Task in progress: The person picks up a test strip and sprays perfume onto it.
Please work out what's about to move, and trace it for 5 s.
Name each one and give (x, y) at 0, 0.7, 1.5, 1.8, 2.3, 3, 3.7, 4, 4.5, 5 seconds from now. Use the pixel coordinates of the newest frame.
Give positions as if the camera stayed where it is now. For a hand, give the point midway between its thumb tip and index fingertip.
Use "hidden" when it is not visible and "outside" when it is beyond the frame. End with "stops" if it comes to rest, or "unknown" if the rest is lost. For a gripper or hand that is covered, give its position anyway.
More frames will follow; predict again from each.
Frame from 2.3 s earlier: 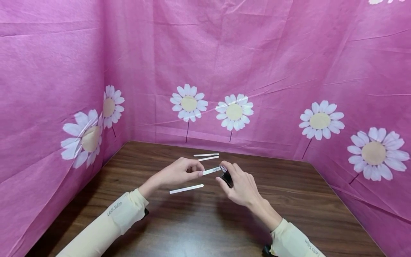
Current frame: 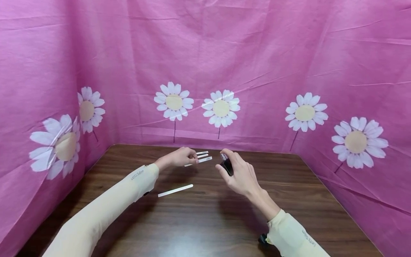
white paper test strip: (175, 191) (175, 191) (175, 191) (175, 191) (175, 191) (176, 191) (176, 193) (176, 192) (175, 190) (183, 187)
left hand: (201, 164) (199, 164) (199, 162) (198, 160) (191, 166) (180, 193) (175, 197) (174, 197) (174, 193) (183, 190)

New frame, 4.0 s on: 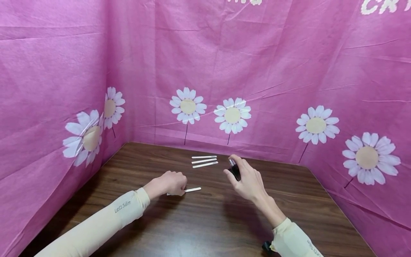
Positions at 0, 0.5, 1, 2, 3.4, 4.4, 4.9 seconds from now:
white paper test strip: (185, 191) (184, 189) (192, 186) (208, 180) stops
dark perfume spray bottle: (236, 171) (235, 171) (235, 171) (230, 175) (228, 176) stops
left hand: (182, 194) (183, 191) (192, 188) (210, 182) stops
right hand: (232, 165) (232, 165) (232, 166) (227, 170) (225, 171) stops

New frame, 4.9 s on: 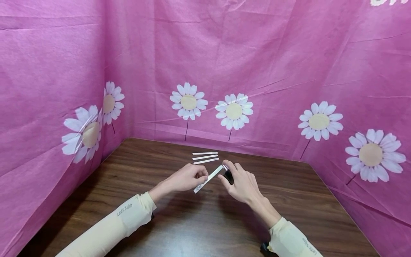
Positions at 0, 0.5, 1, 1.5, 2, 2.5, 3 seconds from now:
white paper test strip: (209, 178) (208, 180) (206, 181) (204, 171) (206, 166) stops
dark perfume spray bottle: (229, 176) (229, 175) (239, 169) (244, 165) (249, 168) (250, 172) (251, 174)
left hand: (211, 181) (211, 182) (208, 183) (207, 172) (206, 166) stops
right hand: (226, 170) (226, 170) (236, 163) (244, 158) (250, 164) (253, 173) (254, 174)

